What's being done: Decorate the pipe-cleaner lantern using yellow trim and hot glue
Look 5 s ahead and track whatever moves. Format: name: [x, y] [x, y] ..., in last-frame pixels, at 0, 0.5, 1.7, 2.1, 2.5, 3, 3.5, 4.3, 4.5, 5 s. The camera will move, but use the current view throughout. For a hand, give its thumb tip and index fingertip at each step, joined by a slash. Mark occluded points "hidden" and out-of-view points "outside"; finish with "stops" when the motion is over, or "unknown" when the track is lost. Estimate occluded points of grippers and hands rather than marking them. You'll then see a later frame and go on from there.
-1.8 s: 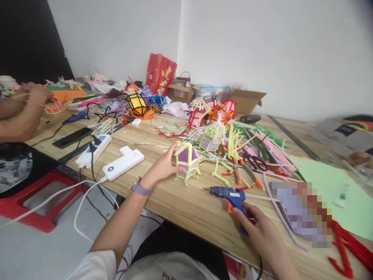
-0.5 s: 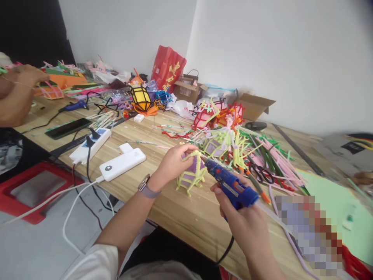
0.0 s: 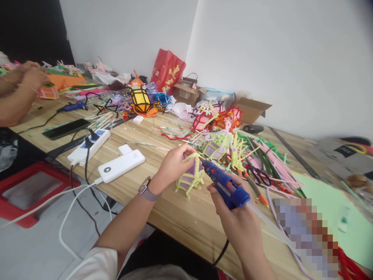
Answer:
blue hot glue gun: [226, 185] [225, 184] [208, 182] stops
left hand: [194, 158]/[195, 155] [193, 158]/[193, 148] [193, 158]/[192, 153] [191, 157]/[192, 155] stops
right hand: [213, 186]/[218, 177] [212, 185]/[217, 175] [204, 189]/[210, 174] [206, 190]/[210, 173] [206, 187]/[210, 171] [204, 186]/[211, 172] [204, 186]/[208, 175] [204, 187]/[208, 188] [206, 187]/[208, 188] [207, 186]/[211, 195]

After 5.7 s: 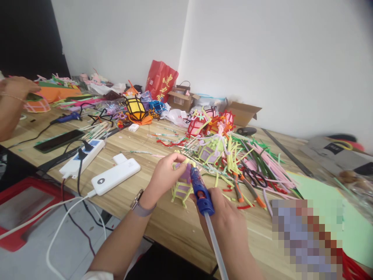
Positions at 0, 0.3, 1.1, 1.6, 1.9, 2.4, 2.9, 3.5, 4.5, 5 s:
blue hot glue gun: [201, 192] [206, 194] [231, 175] [231, 179] [231, 180] [259, 187] [231, 210] [225, 211] stops
purple and yellow pipe-cleaner lantern: [183, 184] [184, 185] [188, 185] [188, 185] stops
right hand: [199, 195]/[206, 203] [202, 197]/[209, 203] [225, 172]/[216, 180] [224, 176]/[217, 185] [220, 179]/[217, 186] [267, 183]/[245, 188] [227, 214]/[227, 219] [218, 174]/[214, 174] [193, 171]/[191, 164] [194, 171]/[191, 163]

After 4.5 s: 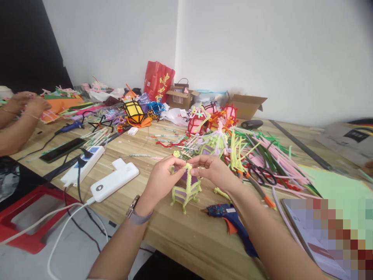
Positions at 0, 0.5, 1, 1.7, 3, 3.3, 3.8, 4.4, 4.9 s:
left hand: [184, 168]/[185, 167] [184, 169]/[186, 167] [184, 169]/[187, 168] [184, 169]/[187, 168] [198, 195]/[186, 153] [192, 178]/[193, 164] [190, 177]/[191, 164] [190, 176]/[191, 165] [187, 176]/[187, 163]
right hand: [187, 174]/[187, 166] [189, 174]/[187, 164] [190, 174]/[188, 158] [190, 173]/[188, 156] [193, 172]/[188, 156] [194, 174]/[188, 157] [197, 174]/[189, 157] [197, 170]/[194, 156] [203, 180]/[204, 182]

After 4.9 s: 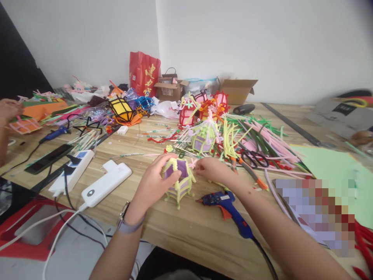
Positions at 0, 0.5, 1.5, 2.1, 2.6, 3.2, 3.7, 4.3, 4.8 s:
blue hot glue gun: [224, 201] [224, 201] [224, 201] [224, 201] [224, 201] [226, 202] [259, 206] [223, 162] [217, 155]
short yellow pipe-cleaner trim: [196, 163] [198, 158] [179, 161] [180, 160] [195, 162] hidden hidden hidden hidden
right hand: [197, 171]/[197, 173] [206, 162]/[195, 156] [183, 164]/[180, 168] [185, 161]/[180, 164] [199, 157]/[193, 157] [232, 217]/[233, 216] [278, 241]/[265, 238] [215, 172]/[211, 180] [209, 163]/[208, 173]

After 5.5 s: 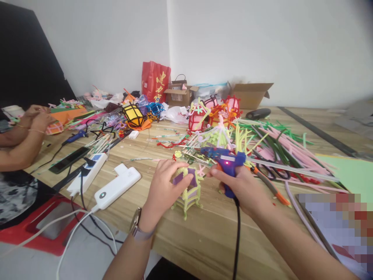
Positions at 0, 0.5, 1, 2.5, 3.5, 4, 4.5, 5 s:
blue hot glue gun: [227, 162] [210, 161] [209, 161] [218, 168] [219, 169] [218, 168] [245, 159] [261, 233]
left hand: [189, 175]/[188, 168] [186, 175]/[189, 168] [186, 175]/[189, 165] [181, 174]/[181, 161] [181, 174]/[181, 162] [182, 175]/[178, 167] stops
right hand: [208, 169]/[213, 171] [197, 176]/[202, 168] [195, 174]/[203, 171] [213, 169]/[214, 182] [212, 168]/[214, 183] [211, 168]/[214, 182] [243, 160]/[230, 170] outside/[253, 246]

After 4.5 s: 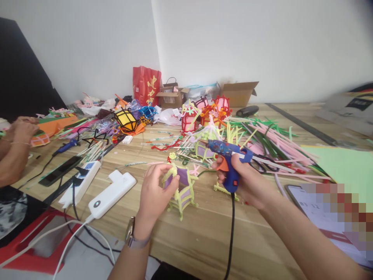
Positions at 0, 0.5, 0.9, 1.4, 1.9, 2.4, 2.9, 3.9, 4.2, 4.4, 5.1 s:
blue hot glue gun: [231, 156] [250, 224] [241, 221] [239, 218] stops
short yellow pipe-cleaner trim: [224, 191] [224, 191] [224, 191] [224, 191] [222, 189] [184, 162] [178, 168] [179, 170] [178, 170] [179, 170] [180, 168]
left hand: [174, 175]/[171, 168] [176, 174]/[172, 167] [176, 173]/[172, 167] [177, 174]/[173, 166] [176, 174]/[174, 166] [177, 174]/[175, 166] [175, 174]/[173, 166] [176, 174]/[179, 164] [177, 175]/[181, 164] [174, 173]/[181, 165] [180, 163]/[182, 162]
right hand: [229, 157]/[219, 166] [266, 269]/[245, 238] [256, 260]/[241, 236] [263, 260]/[237, 234] [227, 187]/[227, 193] [185, 168]/[186, 170] [186, 175]/[183, 177] [185, 176]/[188, 180] [186, 176]/[188, 179] [187, 175]/[188, 179] [188, 173]/[190, 176]

